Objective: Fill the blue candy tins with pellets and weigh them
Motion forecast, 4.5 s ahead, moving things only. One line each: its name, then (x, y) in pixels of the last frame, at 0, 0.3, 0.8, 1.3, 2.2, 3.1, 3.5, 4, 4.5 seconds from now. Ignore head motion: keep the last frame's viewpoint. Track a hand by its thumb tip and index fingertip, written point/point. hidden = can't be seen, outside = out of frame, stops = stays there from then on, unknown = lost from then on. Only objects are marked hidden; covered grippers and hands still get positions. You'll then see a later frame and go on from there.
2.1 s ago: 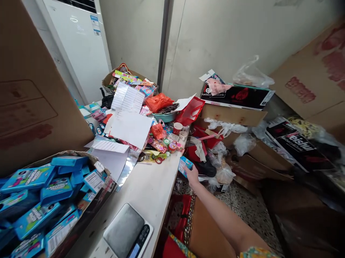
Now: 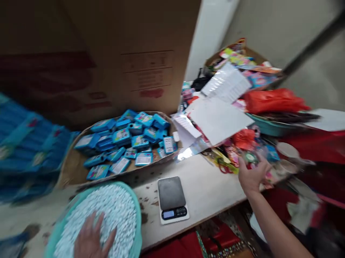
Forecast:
blue candy tin: (169, 145) (169, 145) (160, 147) (165, 160) (97, 247) (99, 240) (99, 241) (93, 244) (90, 251)
right hand: (238, 156)/(254, 151) (160, 144)/(164, 136) (155, 155)/(159, 147) (163, 168)/(167, 154) outside/(83, 249) outside/(89, 243) outside/(89, 242) outside/(84, 243) outside/(82, 248)

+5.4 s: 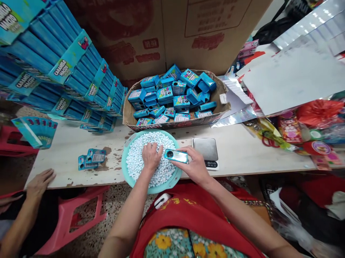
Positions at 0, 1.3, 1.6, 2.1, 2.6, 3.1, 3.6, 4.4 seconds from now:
blue candy tin: (176, 156) (156, 158) (158, 154) (156, 152) (211, 145) stops
blue candy tin: hidden hidden hidden (167, 118) (167, 118) (163, 108) (166, 102) (209, 165)
left hand: (161, 147)/(159, 147) (137, 137)/(139, 144) (138, 136)/(140, 142) (141, 133)/(142, 144) (154, 146)/(153, 144) (162, 114)/(160, 110) (160, 115)/(154, 110) (157, 153)/(156, 151)
right hand: (173, 161)/(175, 152) (156, 160)/(156, 153) (157, 158)/(158, 150) (156, 158)/(158, 149) (209, 147)/(212, 141) (231, 154)/(235, 149) (239, 156)/(240, 152) (204, 169)/(208, 163)

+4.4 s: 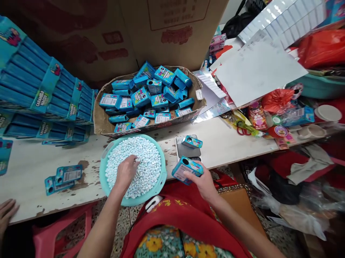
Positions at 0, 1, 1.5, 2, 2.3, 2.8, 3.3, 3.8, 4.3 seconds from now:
blue candy tin: (192, 142) (200, 140) (144, 139) (66, 180) (64, 184) stops
blue candy tin: (187, 171) (230, 165) (205, 164) (180, 162) (160, 171) (132, 177) (117, 188) (118, 186) (123, 175)
left hand: (139, 161)/(138, 159) (191, 137)/(196, 135) (146, 147)/(137, 137) (75, 178)/(65, 177) (123, 162)/(115, 158) (119, 159)/(121, 161) (106, 160)/(111, 165) (105, 155)/(111, 160) (108, 153)/(114, 155)
right hand: (185, 173)/(189, 164) (222, 166)/(224, 162) unknown

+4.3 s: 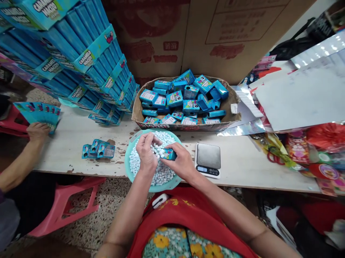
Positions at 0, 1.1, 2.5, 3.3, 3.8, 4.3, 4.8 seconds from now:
blue candy tin: (168, 153) (174, 153) (163, 154) (166, 151) (165, 150) (169, 150) (215, 150)
left hand: (153, 133)/(154, 138) (154, 132)/(157, 133) (146, 133)/(149, 142) (149, 130)/(154, 137) (152, 130)/(156, 136) (149, 128)/(153, 132) (162, 143)/(158, 143)
right hand: (163, 158)/(164, 150) (171, 157)/(174, 147) (160, 159)/(161, 150) (162, 155)/(164, 146) (162, 154)/(164, 145) (169, 155)/(172, 145) (215, 152)/(219, 146)

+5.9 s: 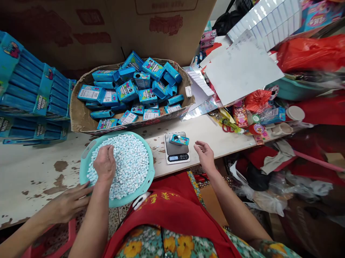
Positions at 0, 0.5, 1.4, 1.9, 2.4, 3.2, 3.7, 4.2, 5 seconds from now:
blue candy tin: (180, 140) (180, 140) (178, 139) (178, 138) (181, 139) (173, 136) (26, 180) (30, 174) (14, 189)
blue candy tin: hidden hidden hidden hidden hidden (174, 101) (162, 93) (165, 94) (172, 150)
left hand: (113, 148)/(114, 147) (105, 143)/(108, 148) (176, 120)/(178, 128) (176, 121)/(178, 129) (129, 133)/(130, 139) (139, 153)/(137, 142) (34, 177)/(15, 185) (45, 169)/(33, 172) (128, 156)/(129, 156)
right hand: (196, 145)/(197, 142) (197, 146)/(197, 143) (180, 141)/(180, 132) (180, 141)/(181, 132) (201, 151)/(204, 143) (171, 142)/(174, 134) (153, 92)/(162, 81) (160, 93)/(164, 96) (166, 151)/(167, 144)

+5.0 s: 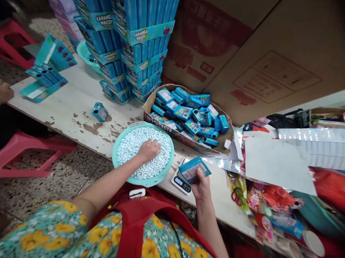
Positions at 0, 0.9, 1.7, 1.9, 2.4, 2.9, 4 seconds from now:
blue candy tin: (194, 171) (163, 158) (157, 152) (151, 147) (153, 150) (158, 157) (161, 154)
right hand: (198, 168)/(197, 164) (157, 163)/(164, 156) (150, 156)/(157, 148) (145, 151)/(151, 144) (148, 153)/(152, 147) (154, 159)/(157, 153) (159, 157)/(163, 151)

